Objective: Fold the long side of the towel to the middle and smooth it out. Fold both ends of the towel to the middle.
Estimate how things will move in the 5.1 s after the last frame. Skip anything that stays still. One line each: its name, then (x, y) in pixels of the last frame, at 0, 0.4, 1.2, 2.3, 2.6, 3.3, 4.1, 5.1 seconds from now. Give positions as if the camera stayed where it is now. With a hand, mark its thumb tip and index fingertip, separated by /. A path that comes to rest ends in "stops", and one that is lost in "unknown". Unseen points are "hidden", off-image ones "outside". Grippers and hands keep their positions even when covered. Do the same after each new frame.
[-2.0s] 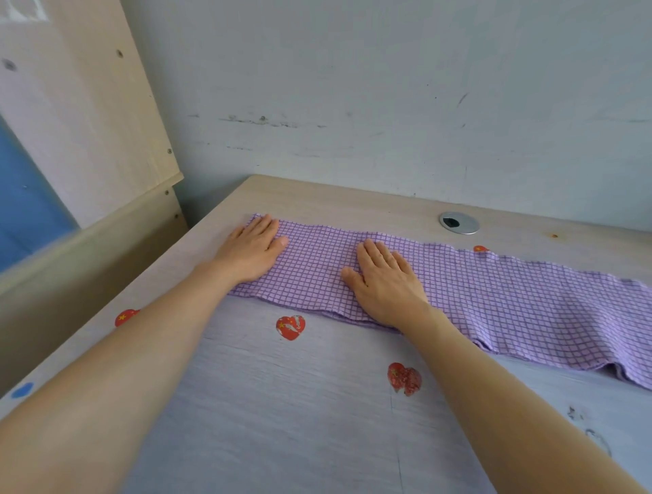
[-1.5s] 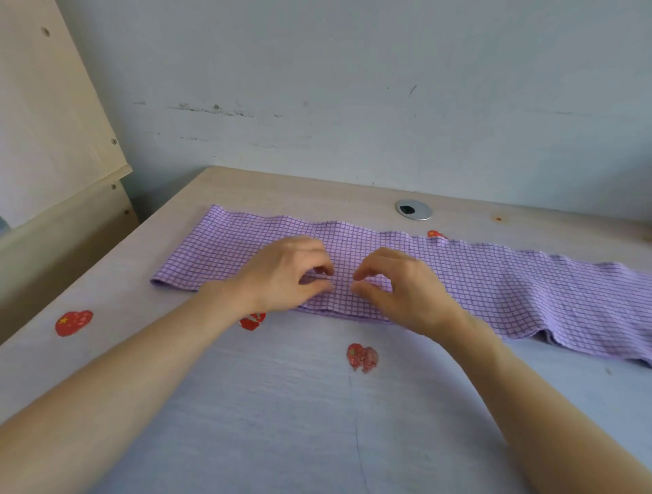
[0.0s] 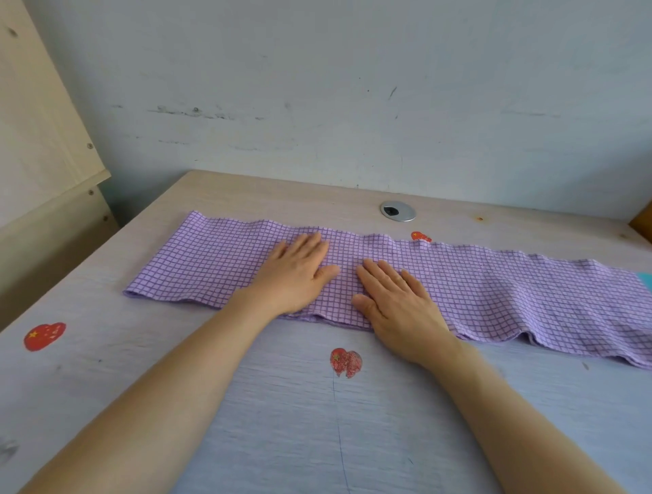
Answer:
purple checked towel with teal trim: (428, 283) (410, 284) (410, 284) (469, 292) (443, 284) (470, 287) (401, 270) (429, 284)
left hand: (336, 266)/(328, 236) (234, 243)/(223, 222) (188, 248)/(170, 226) (371, 188)/(389, 194) (317, 236)/(324, 227) (404, 252)/(402, 250) (326, 229)/(326, 206) (426, 258)/(421, 232)
right hand: (354, 293)/(356, 260) (360, 296)/(356, 255) (357, 296)/(356, 256) (379, 224)/(379, 216) (415, 181)/(417, 168) (451, 181)/(447, 166) (433, 207)/(432, 186) (481, 263)/(493, 249)

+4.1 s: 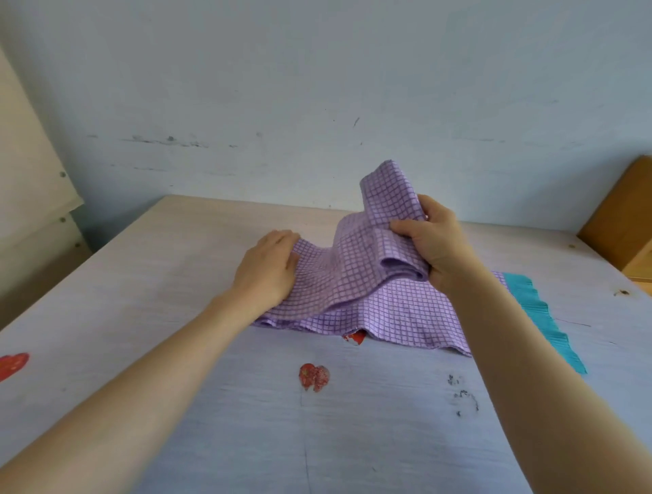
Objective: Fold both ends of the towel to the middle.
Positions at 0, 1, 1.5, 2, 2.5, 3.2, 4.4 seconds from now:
purple checked towel with teal trim: (367, 285) (395, 297) (406, 299) (404, 299) (404, 297) (412, 295) (418, 300)
left hand: (295, 248)/(296, 227) (389, 273)/(386, 248) (402, 292)/(395, 261) (405, 296)/(396, 262) (423, 304)/(409, 268) (448, 328)/(473, 280) (438, 330)/(487, 295)
right hand: (390, 226)/(390, 207) (440, 276)/(452, 262) (425, 285)/(431, 258) (491, 285)/(507, 263) (506, 307)/(487, 279) (549, 273)/(525, 247) (545, 308)/(524, 277)

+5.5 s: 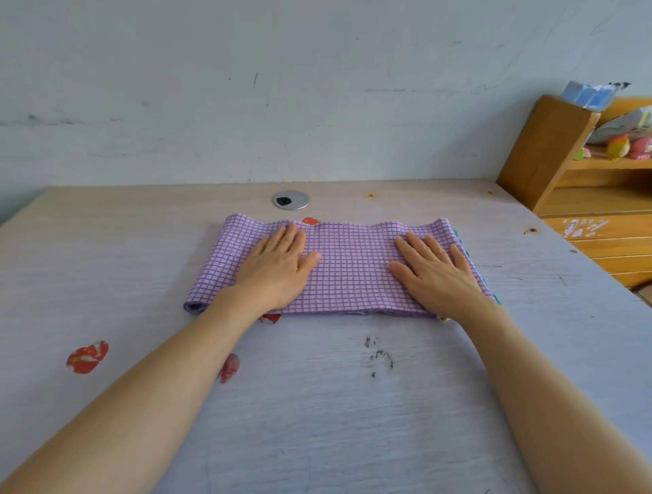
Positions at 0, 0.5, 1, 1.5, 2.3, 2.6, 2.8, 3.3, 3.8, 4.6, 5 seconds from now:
purple checked towel with teal trim: (341, 268) (335, 266) (336, 266) (286, 267) (283, 267) (283, 266) (289, 267) (287, 267) (291, 265) (314, 261) (317, 261)
left hand: (316, 251)/(301, 225) (243, 243)/(237, 222) (237, 242)/(244, 226) (171, 250)/(169, 234) (217, 243)/(206, 220) (198, 242)/(183, 221) (199, 243)/(183, 222) (164, 241)/(163, 218) (176, 249)/(179, 217) (195, 228)/(178, 182) (258, 311)/(258, 229)
right hand: (392, 261)/(396, 234) (391, 261)/(395, 235) (432, 252)/(450, 228) (387, 245)/(387, 223) (335, 239)/(354, 217) (335, 231)/(357, 209) (239, 249)/(251, 213) (193, 283)/(208, 238) (192, 309)/(192, 236) (228, 241)/(225, 205) (257, 245)/(251, 215)

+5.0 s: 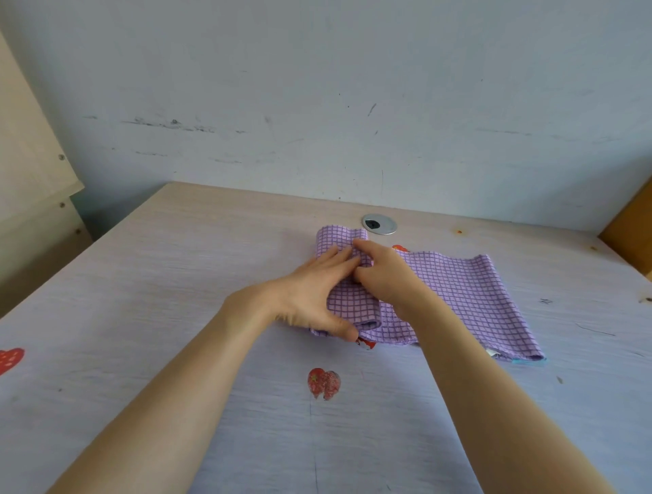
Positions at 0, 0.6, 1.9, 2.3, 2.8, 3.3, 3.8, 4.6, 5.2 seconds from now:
purple checked towel with teal trim: (418, 293) (423, 291) (417, 293) (416, 296) (421, 294) (417, 293) (409, 289) (406, 293) (404, 293)
left hand: (358, 334)/(361, 252) (366, 326)/(354, 260) (336, 281)/(328, 238) (325, 328)/(330, 301) (305, 305)/(319, 302) (426, 290)/(431, 285) (474, 317)/(457, 273) (472, 315)/(459, 277) (445, 308)/(439, 291)
right hand: (357, 267)/(352, 236) (361, 273)/(366, 251) (335, 245)/(335, 238) (331, 339)/(329, 282) (335, 311)/(332, 274) (447, 276)/(450, 257) (511, 295)/(514, 305) (500, 293)/(488, 271) (495, 290)/(482, 249)

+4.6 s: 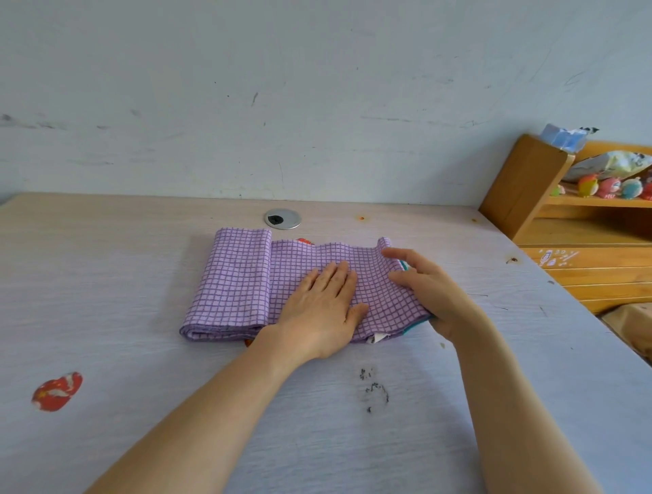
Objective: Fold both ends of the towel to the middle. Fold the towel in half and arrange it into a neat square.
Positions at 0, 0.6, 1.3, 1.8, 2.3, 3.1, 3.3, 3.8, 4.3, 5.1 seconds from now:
purple checked towel with teal trim: (306, 287) (302, 288) (283, 290) (277, 290) (277, 292) (275, 294) stops
left hand: (366, 299)/(356, 263) (343, 296)/(338, 280) (280, 287)/(288, 259) (278, 289)/(287, 249) (269, 278)/(277, 240) (263, 289)/(270, 250) (260, 289)/(267, 252) (290, 273)/(278, 283) (257, 286)/(293, 275) (215, 275)/(218, 270)
right hand: (389, 274)/(378, 255) (382, 273)/(370, 235) (307, 269)/(298, 237) (283, 286)/(283, 266) (313, 248)/(316, 225) (280, 291)/(291, 253) (281, 292)/(293, 254) (296, 266)/(287, 242) (300, 286)/(302, 297) (304, 284)/(318, 274)

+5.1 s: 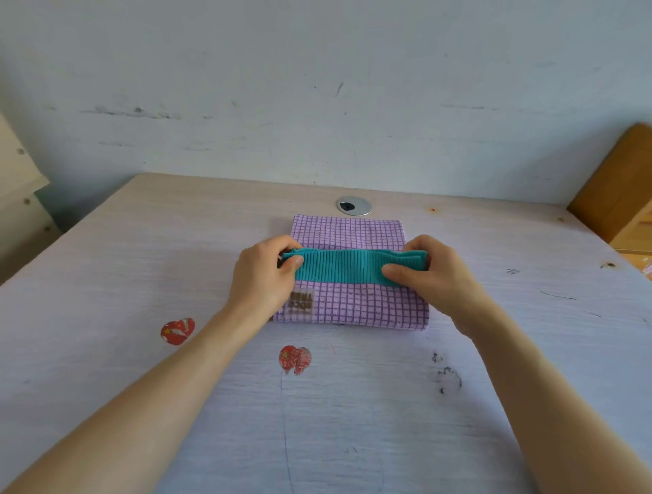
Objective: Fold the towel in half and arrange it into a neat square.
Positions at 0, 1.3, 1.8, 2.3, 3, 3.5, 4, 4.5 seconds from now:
purple checked towel with teal trim: (349, 270) (349, 279) (354, 277) (358, 279) stops
left hand: (300, 250)/(302, 246) (328, 279)/(327, 271) (319, 258)/(310, 245) (331, 249)/(331, 214) (321, 252)/(313, 216) (312, 224)/(302, 222) (306, 216)/(303, 232) (297, 215)/(301, 232)
right hand: (381, 265)/(395, 257) (368, 282)/(370, 270) (387, 254)/(393, 250) (400, 233)/(390, 216) (399, 235)/(390, 214) (412, 229)/(400, 229) (402, 232)/(400, 230) (403, 228)/(401, 226)

